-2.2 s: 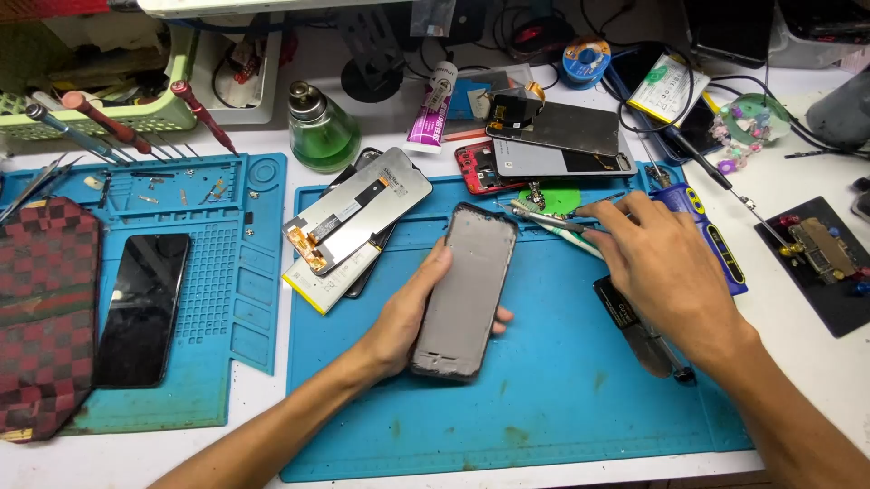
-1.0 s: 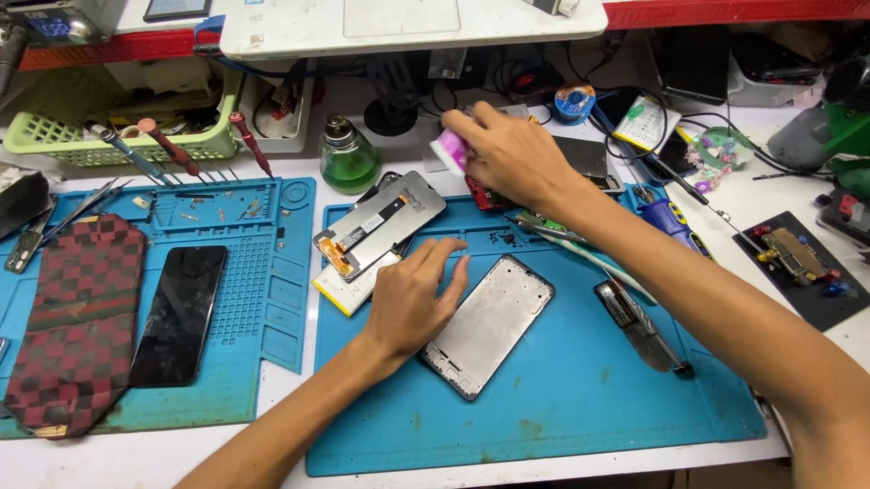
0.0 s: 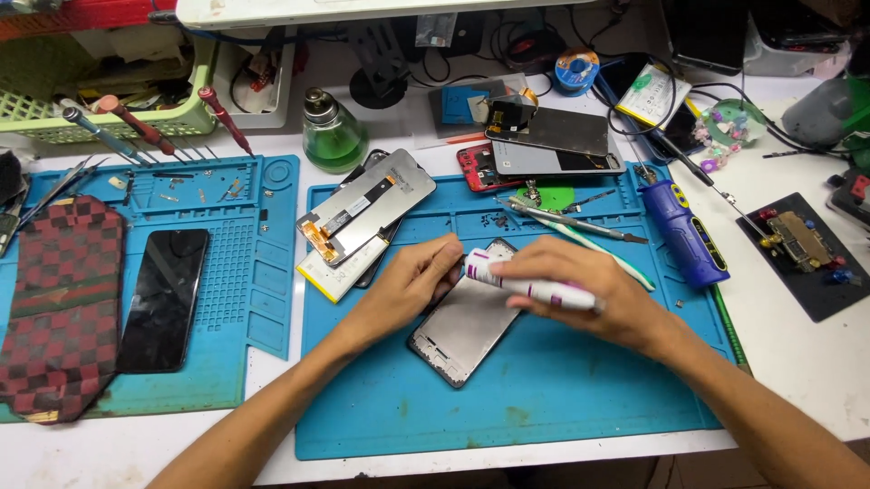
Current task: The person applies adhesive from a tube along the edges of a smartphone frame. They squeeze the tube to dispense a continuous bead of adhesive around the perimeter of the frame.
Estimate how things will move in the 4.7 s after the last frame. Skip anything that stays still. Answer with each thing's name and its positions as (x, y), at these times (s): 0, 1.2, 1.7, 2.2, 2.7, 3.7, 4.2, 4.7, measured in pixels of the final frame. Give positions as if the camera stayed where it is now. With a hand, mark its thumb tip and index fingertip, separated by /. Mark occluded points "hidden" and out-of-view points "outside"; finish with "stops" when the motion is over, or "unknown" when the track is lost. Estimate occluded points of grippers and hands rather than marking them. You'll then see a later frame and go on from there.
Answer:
smartphone frame with grey inner plate: (469, 315) (469, 315) (513, 258) (510, 285) (499, 291) stops
white and purple adhesive tube: (533, 284) (568, 238) (617, 210) (559, 257) (528, 283) (520, 290) stops
left hand: (459, 241)/(454, 283) (510, 333)/(456, 259) (478, 290)/(459, 185) (480, 316)/(459, 201) (471, 308)/(477, 215) (466, 295)/(476, 214) stops
right hand: (512, 303)/(492, 267) (546, 271)/(559, 235) (610, 208)/(597, 185) (550, 279)/(534, 247) (526, 297)/(512, 268) (517, 303)/(502, 275) stops

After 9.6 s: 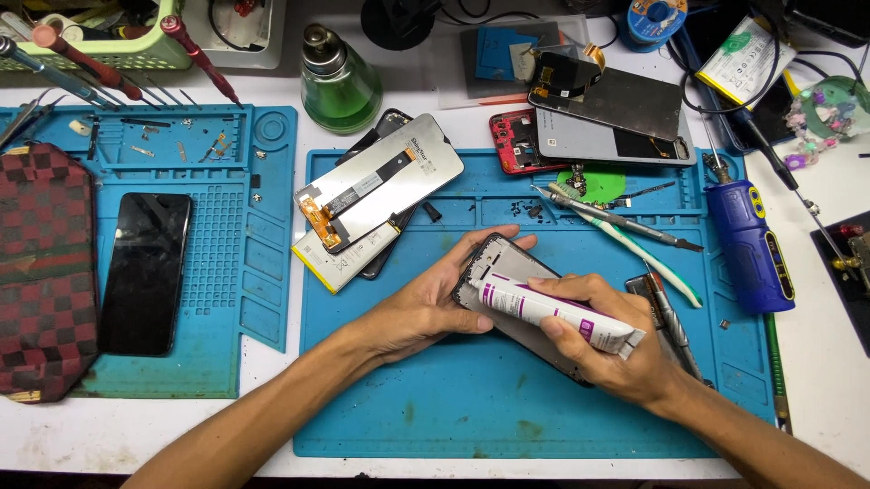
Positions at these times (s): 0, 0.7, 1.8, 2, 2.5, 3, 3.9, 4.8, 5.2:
white and purple adhesive tube: (559, 314) (556, 315) (589, 286) (586, 287) (581, 286) (581, 287) (578, 286) (573, 295) (577, 288)
right hand: (550, 326)/(540, 282) (546, 328)/(539, 286) (578, 282)/(574, 254) (575, 281)/(571, 253) (569, 280)/(566, 253) (571, 282)/(568, 253) (569, 292)/(563, 253) (561, 301)/(556, 264) (569, 294)/(562, 255)

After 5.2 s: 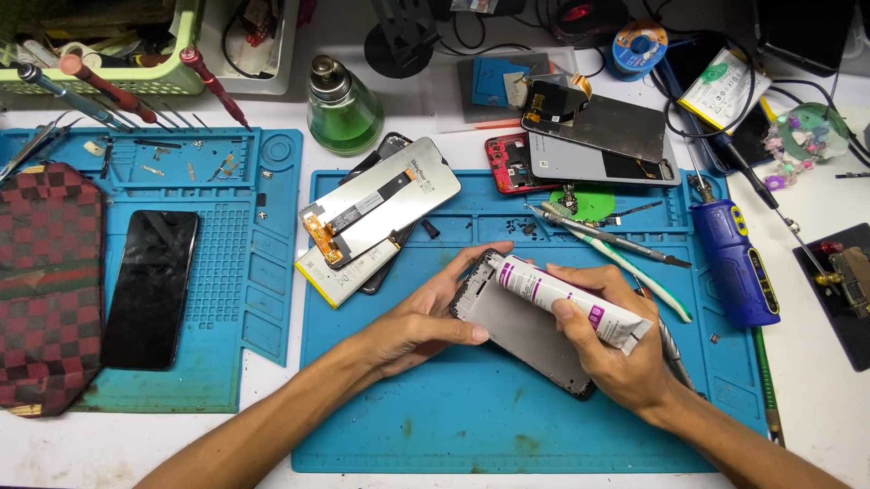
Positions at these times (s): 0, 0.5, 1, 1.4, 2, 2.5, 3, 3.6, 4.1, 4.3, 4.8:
smartphone frame with grey inner plate: (526, 325) (526, 326) (526, 325) (525, 325) (525, 325) (527, 323) (532, 337) (522, 293) stops
white and purple adhesive tube: (570, 302) (565, 310) (562, 310) (563, 309) (559, 314) (587, 291) (646, 275) (541, 328) (532, 326) stops
left hand: (485, 336)/(513, 245) (486, 336)/(513, 246) (486, 336)/(512, 246) (485, 335)/(513, 245) (486, 336)/(514, 244) (483, 331)/(510, 246) (457, 238)/(522, 272) (434, 239)/(470, 266) (442, 239)/(500, 250) stops
right hand: (562, 307)/(555, 270) (554, 317)/(550, 279) (553, 320)/(548, 282) (553, 318)/(551, 280) (549, 326)/(545, 287) (576, 304)/(577, 260) (643, 289)/(652, 249) (532, 352)/(527, 307) (522, 343)/(515, 304) (520, 344)/(514, 301) (521, 342)/(514, 297)

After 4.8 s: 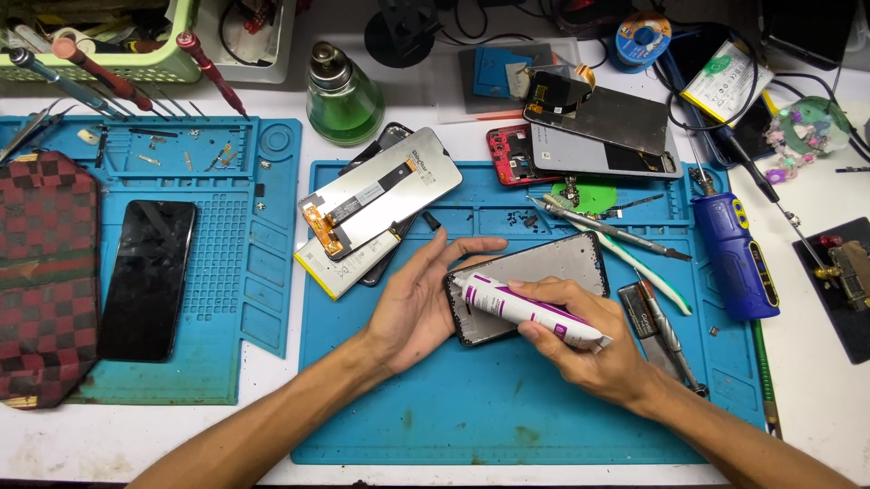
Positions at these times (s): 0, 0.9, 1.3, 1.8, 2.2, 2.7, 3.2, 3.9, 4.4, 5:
smartphone frame with grey inner plate: (527, 287) (526, 285) (526, 285) (521, 279) (520, 299) (524, 296) (509, 333) (503, 308) stops
white and purple adhesive tube: (534, 314) (534, 315) (534, 314) (572, 286) (598, 277) (639, 251) (616, 268) (586, 282) stops
left hand: (445, 231)/(505, 244) (443, 230)/(506, 243) (442, 230)/(505, 243) (437, 227)/(495, 237) (465, 244)/(508, 244) (476, 256)/(511, 244) (482, 268)/(514, 260) (441, 230)/(493, 241) stops
right hand: (523, 333)/(516, 289) (523, 334)/(517, 294) (523, 335)/(517, 292) (562, 293)/(563, 261) (596, 279)/(595, 245) (657, 250)/(641, 221) (627, 270)/(606, 238) (579, 285)/(581, 253) (575, 281)/(577, 248) (568, 284)/(571, 249)

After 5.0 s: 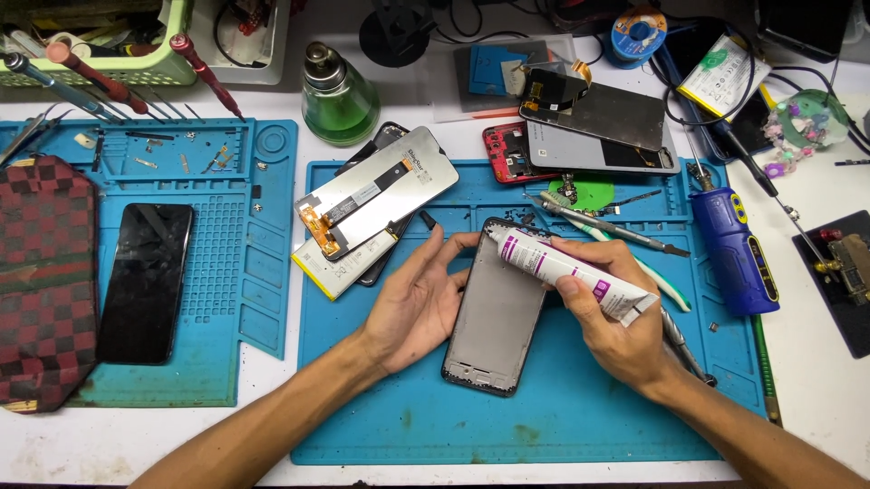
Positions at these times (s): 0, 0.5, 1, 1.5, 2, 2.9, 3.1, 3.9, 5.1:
right hand: (564, 281)/(566, 246) (562, 281)/(563, 246) (563, 284)/(563, 252) (560, 285)/(558, 252) (557, 286)/(554, 254) (554, 288)/(552, 257) (555, 286)/(553, 258) (566, 283)/(568, 256) (562, 287)/(557, 259)

